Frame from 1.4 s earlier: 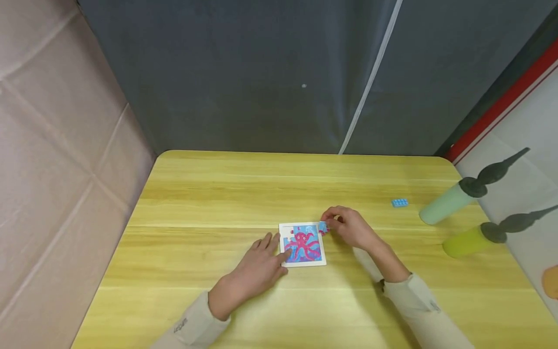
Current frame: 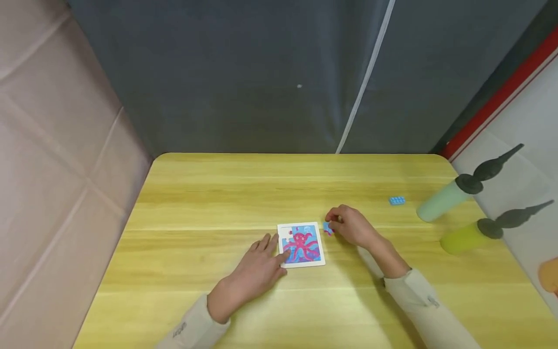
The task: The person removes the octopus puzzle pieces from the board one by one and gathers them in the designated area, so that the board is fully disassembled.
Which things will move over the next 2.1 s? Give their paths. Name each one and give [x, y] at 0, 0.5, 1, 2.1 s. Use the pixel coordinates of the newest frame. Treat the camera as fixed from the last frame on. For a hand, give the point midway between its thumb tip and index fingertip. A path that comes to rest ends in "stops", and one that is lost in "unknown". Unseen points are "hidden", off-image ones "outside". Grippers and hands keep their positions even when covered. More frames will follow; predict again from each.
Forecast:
right hand: [329, 225] [323, 224] [314, 228] [295, 232]

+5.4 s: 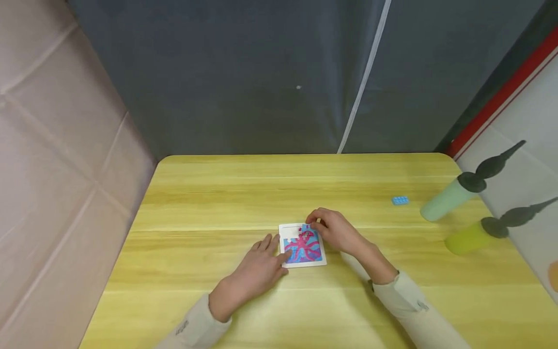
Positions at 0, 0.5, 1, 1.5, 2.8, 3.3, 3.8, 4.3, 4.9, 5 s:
blue and pink puzzle piece: [304, 228] [309, 229] [318, 228] [324, 228] [339, 228] [345, 227] stops
right hand: [309, 227] [314, 228] [322, 226] [327, 226] [344, 225] [349, 224] [350, 222] [349, 222] [344, 222] [342, 223]

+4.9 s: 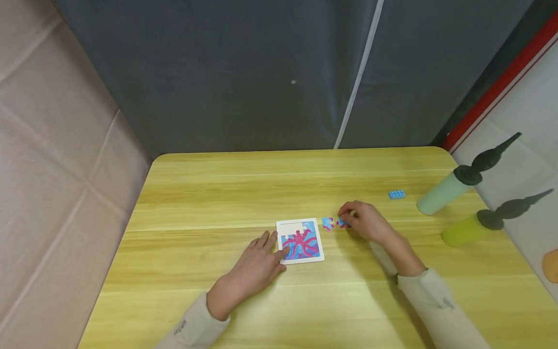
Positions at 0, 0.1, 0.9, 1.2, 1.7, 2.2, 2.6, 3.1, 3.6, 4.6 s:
blue and pink puzzle piece: [309, 226] [309, 226] [309, 226] [309, 226] [309, 226] [309, 226] [309, 227] [309, 225] [310, 225] [322, 223]
right hand: [342, 218] [340, 219] [326, 223] [319, 225] [312, 230] [308, 233] [308, 233] [309, 225] [312, 224] [323, 220]

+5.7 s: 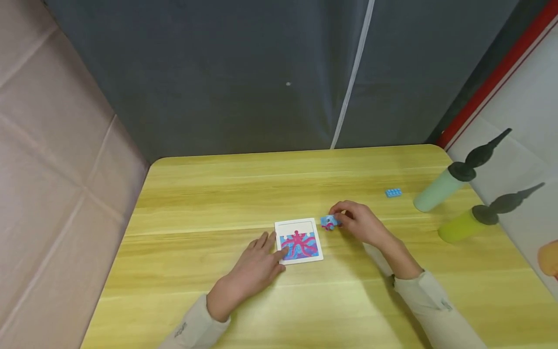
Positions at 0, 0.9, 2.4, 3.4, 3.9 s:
blue and pink puzzle piece: [332, 220] [338, 220] [358, 220] stops
right hand: [334, 217] [340, 215] [361, 214] stops

